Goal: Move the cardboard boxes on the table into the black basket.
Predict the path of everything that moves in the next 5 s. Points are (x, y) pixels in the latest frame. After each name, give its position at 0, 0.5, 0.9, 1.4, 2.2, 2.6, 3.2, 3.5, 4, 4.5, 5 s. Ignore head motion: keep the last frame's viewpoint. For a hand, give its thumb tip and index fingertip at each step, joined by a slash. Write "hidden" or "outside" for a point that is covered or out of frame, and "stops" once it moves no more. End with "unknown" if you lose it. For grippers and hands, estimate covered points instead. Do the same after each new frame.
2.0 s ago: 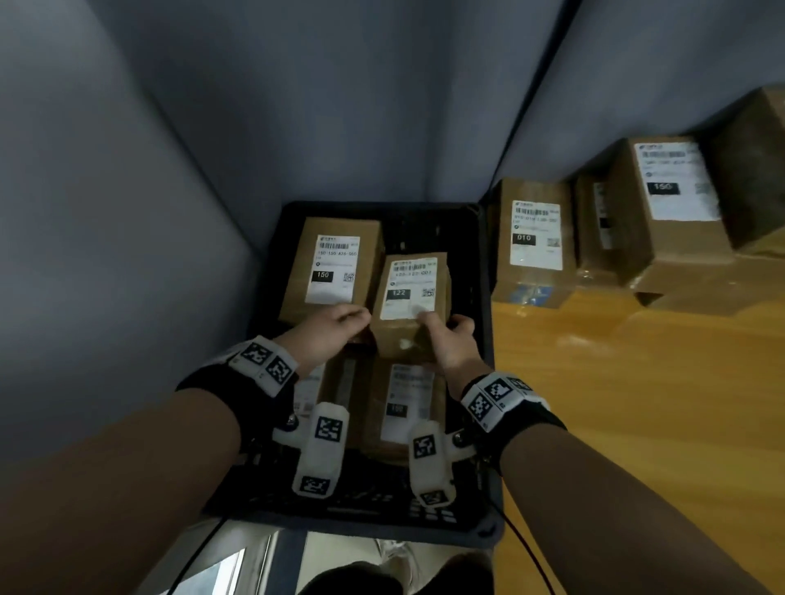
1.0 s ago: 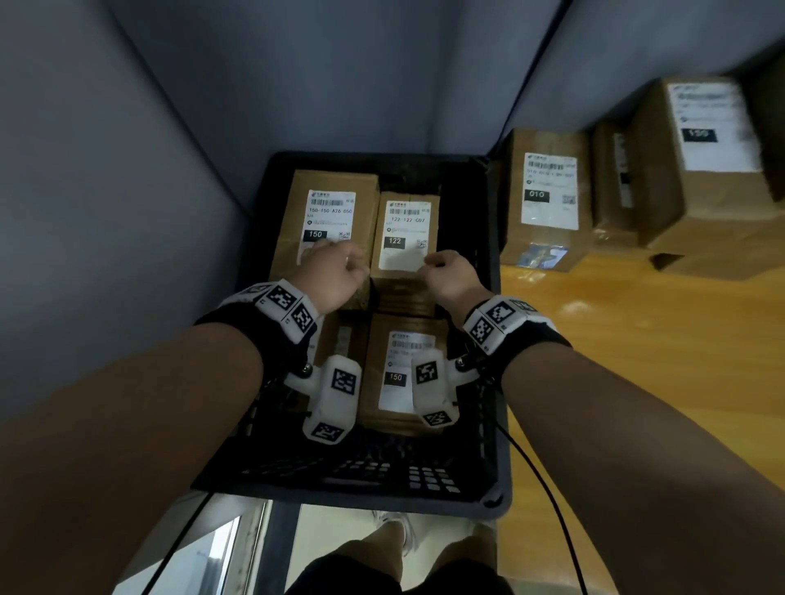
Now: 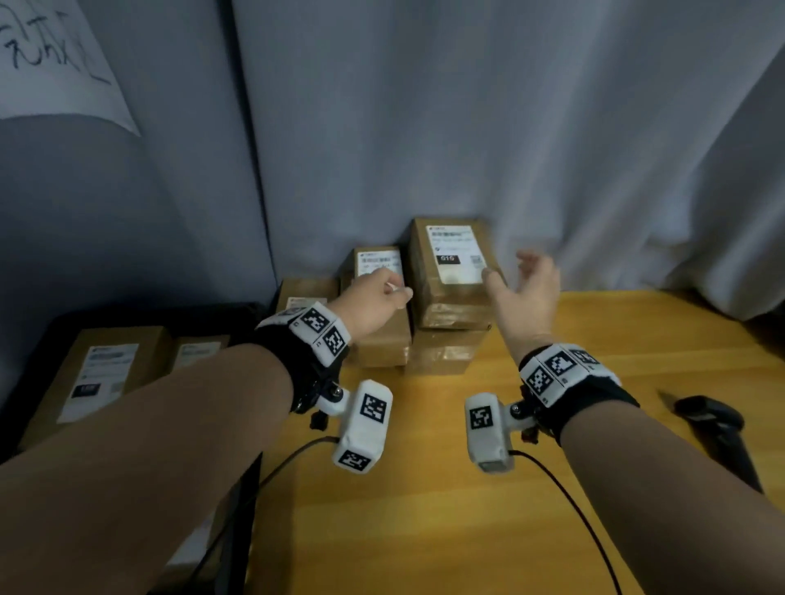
wide cardboard box labelled 010: (453, 270) (459, 270) (385, 263) (176, 392) (156, 501) (119, 506) stops
narrow cardboard box labelled 150: (378, 280) (378, 280) (378, 280) (378, 280) (378, 280) (378, 280) (378, 280) (378, 280) (380, 286) (338, 297) (160, 457)
left hand: (411, 286)/(403, 282) (433, 253)/(427, 257) (323, 290)/(328, 300) (109, 408)/(132, 392) (45, 537)/(60, 501) (33, 535)/(56, 504) (120, 430)/(145, 411) (240, 390)/(257, 381) (303, 371)/(312, 363) (228, 408)/(238, 403) (152, 433)/(142, 408)
right hand: (485, 269)/(512, 256) (505, 250)/(498, 271) (411, 294)/(436, 274) (144, 420)/(209, 401) (146, 518)/(205, 492) (131, 502)/(167, 473) (226, 411)/(236, 400) (358, 372)/(370, 359) (341, 336)/(389, 291) (331, 334)/(378, 298) (141, 466)/(189, 407)

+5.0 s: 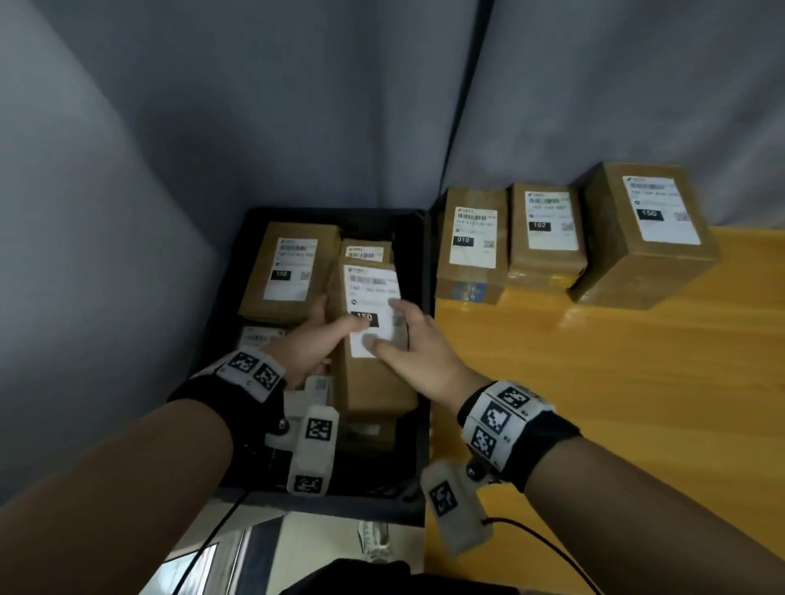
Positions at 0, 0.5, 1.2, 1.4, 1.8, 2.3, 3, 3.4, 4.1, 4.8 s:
narrow cardboard box labelled 150: (372, 337) (378, 407) (381, 407) (374, 409) stops
large cardboard box labelled 150: (644, 233) (644, 233) (644, 233) (644, 233) (644, 233) (641, 232) (670, 187) (426, 193) (365, 248) (359, 241)
left hand: (368, 315)/(346, 293) (328, 360)/(330, 371) (334, 351)/(341, 355) (361, 331)/(369, 334) (474, 295)/(480, 301) (637, 263)/(610, 256) (669, 239)/(629, 198) (451, 252)/(388, 181) (337, 271)/(337, 248) (434, 249)/(433, 233)
right hand: (365, 341)/(390, 298) (384, 395)/(386, 403) (375, 365)/(378, 337) (430, 337)/(434, 304) (584, 317)/(588, 287) (696, 249)/(704, 246) (761, 241)/(784, 190) (489, 240)/(496, 190) (405, 275)/(388, 255) (517, 275)/(503, 266)

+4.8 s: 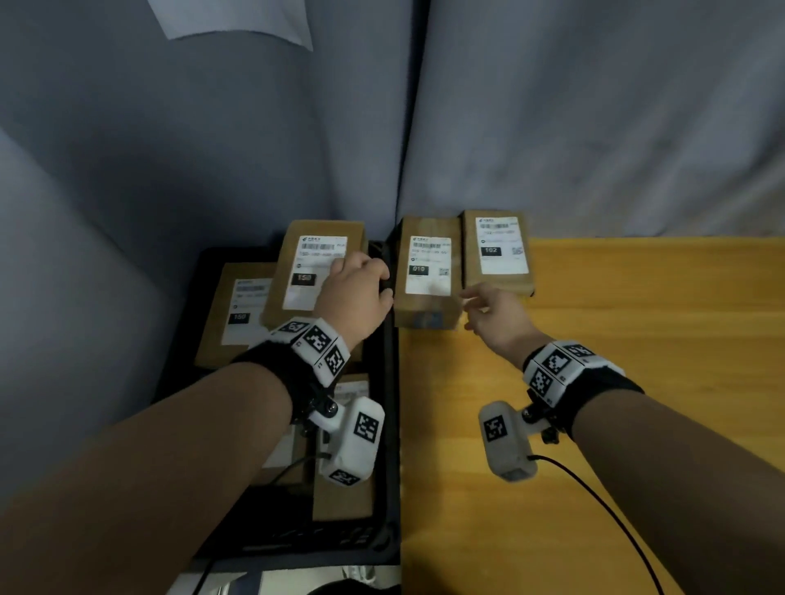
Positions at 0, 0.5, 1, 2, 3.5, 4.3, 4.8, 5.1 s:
blue-taped cardboard box labelled 010: (429, 271) (431, 264) (435, 271) (242, 311) (190, 425) stops
cardboard box labelled 102: (498, 253) (498, 253) (498, 253) (498, 253) (498, 253) (498, 253) (513, 265) (490, 242)
left hand: (389, 286)/(387, 269) (464, 316)/(413, 281) (473, 318)/(418, 283) (214, 289)/(226, 299) (246, 387)/(221, 354) (472, 282)/(452, 271) (502, 268)/(478, 272) (474, 250)/(440, 256)
right hand: (471, 304)/(458, 295) (532, 315)/(521, 312) (522, 322)/(515, 322) (267, 339)/(277, 310) (314, 377)/(321, 366) (565, 280)/(556, 283) (538, 262)/(542, 275) (518, 264)/(529, 261)

